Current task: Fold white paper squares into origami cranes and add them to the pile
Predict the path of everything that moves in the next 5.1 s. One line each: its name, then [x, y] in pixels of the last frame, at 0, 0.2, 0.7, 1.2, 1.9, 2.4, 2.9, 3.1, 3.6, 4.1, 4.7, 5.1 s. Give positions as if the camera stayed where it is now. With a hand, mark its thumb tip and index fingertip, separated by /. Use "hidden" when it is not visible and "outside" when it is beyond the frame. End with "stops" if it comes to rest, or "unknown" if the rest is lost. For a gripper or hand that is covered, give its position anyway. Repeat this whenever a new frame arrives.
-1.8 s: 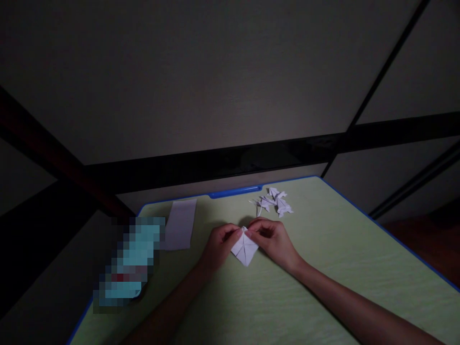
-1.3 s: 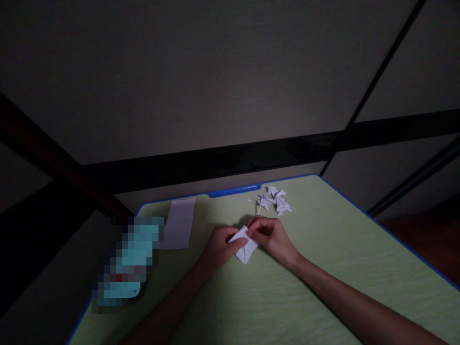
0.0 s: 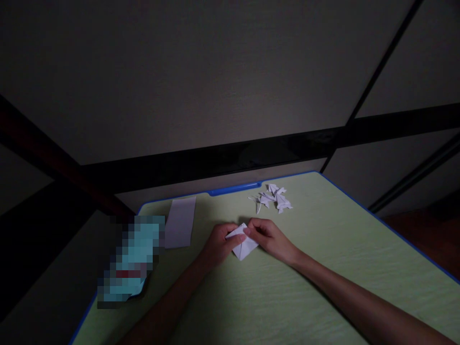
folded white paper square: [242, 241] [242, 242] [244, 238] [247, 239] [247, 231] [244, 232] [241, 231] stops
left hand: [247, 236]/[243, 242] [248, 237]/[244, 242] [249, 234]/[242, 239] [252, 237]/[241, 245] [251, 236]/[252, 233] [248, 232]/[249, 235] [245, 231]/[245, 236] [244, 231]/[245, 235] [244, 228]/[246, 233] [246, 235]/[247, 235] [240, 232]/[244, 234] [239, 232]/[243, 234]
right hand: [243, 229]/[255, 240] [243, 228]/[255, 239] [246, 225]/[254, 237] [244, 228]/[255, 234] [248, 220]/[256, 234] [245, 224]/[254, 233] [245, 230]/[251, 222] [244, 230]/[247, 225] [248, 228]/[249, 227] [247, 230]/[247, 231] [247, 234]/[247, 236] [248, 235]/[250, 238]

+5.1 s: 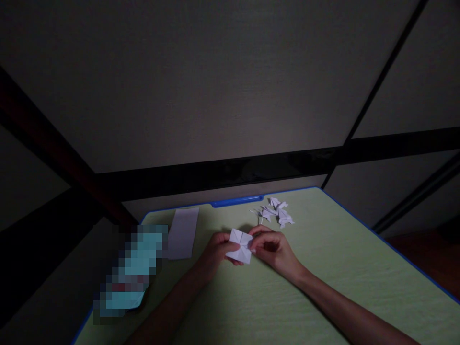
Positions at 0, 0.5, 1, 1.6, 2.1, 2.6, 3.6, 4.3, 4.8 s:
left hand: [241, 246]/[245, 248] [248, 245]/[248, 250] [245, 242]/[244, 248] [245, 243]/[244, 248] [250, 246]/[248, 253] [248, 243]/[248, 248] [245, 243]/[243, 253] [251, 249]/[247, 259] [249, 245]/[246, 255]
right hand: [250, 249]/[251, 253] [250, 247]/[251, 251] [247, 241]/[254, 247] [246, 241]/[253, 245] [248, 242]/[258, 251] [247, 240]/[255, 248] [248, 244]/[245, 243] [248, 242]/[252, 244] [250, 238]/[251, 242]

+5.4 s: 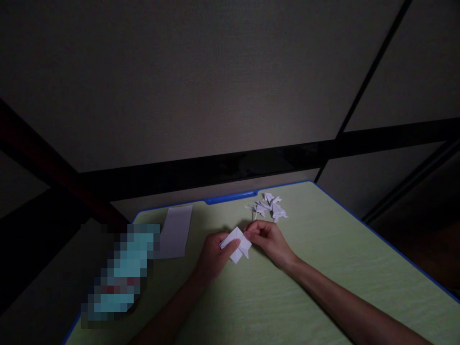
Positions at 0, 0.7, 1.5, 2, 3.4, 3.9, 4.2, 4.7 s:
left hand: [241, 241]/[238, 251] [243, 244]/[239, 253] [236, 235]/[235, 239] [243, 245]/[243, 248] [237, 235]/[235, 245] [235, 235]/[235, 245] [239, 238]/[237, 248] [240, 243]/[241, 252]
right hand: [244, 234]/[249, 237] [243, 242]/[252, 247] [238, 242]/[248, 245] [243, 236]/[248, 239] [243, 240]/[241, 238] stops

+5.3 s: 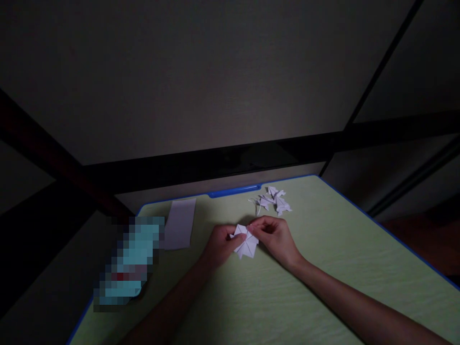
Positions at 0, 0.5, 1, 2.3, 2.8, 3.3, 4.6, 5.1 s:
folded white paper square: [245, 241] [245, 241] [246, 241] [247, 244] [244, 242] [245, 250] [242, 234] [241, 231]
left hand: [247, 236]/[249, 242] [249, 236]/[250, 242] [249, 235]/[250, 242] [253, 238]/[246, 248] [248, 237]/[242, 245] [251, 243]/[243, 250] [245, 232]/[245, 234] [245, 231]/[245, 236]
right hand: [247, 228]/[249, 230] [248, 228]/[251, 229] [247, 226]/[250, 227] [247, 227]/[250, 230] [245, 233]/[250, 234] [244, 238]/[258, 246] [245, 235]/[251, 230] [247, 231]/[253, 220]

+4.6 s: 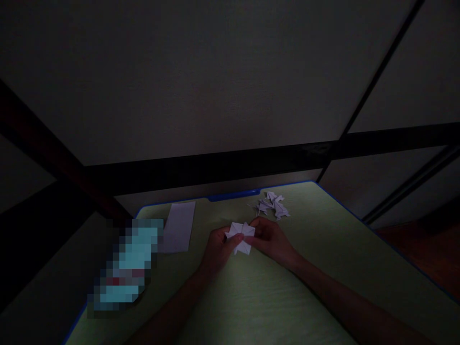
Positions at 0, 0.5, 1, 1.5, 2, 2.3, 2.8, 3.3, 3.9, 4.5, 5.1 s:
right hand: [244, 239]/[250, 234] [247, 235]/[253, 225] [245, 237]/[251, 230] [246, 236]/[248, 239] [247, 238]/[249, 240] [247, 238]/[248, 240] [247, 238]/[248, 239] [247, 242]/[247, 245] [245, 241]/[248, 238] [245, 239]/[249, 239] [242, 238]/[249, 248]

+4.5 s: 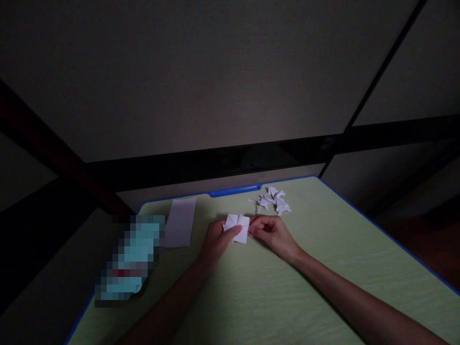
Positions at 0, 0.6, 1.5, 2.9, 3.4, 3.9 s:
folded white paper square: [237, 228] [240, 232] [244, 236] [246, 238] [245, 239] [246, 235]
left hand: [244, 227]/[244, 231] [247, 232]/[246, 235] [249, 234]/[248, 242] [243, 231]/[245, 235] [243, 228]/[237, 241] [249, 236]/[244, 243]
right hand: [247, 233]/[251, 233] [244, 232]/[250, 242] [245, 236]/[253, 245] [248, 239]/[252, 249] [249, 231]/[251, 247] [250, 225]/[252, 240]

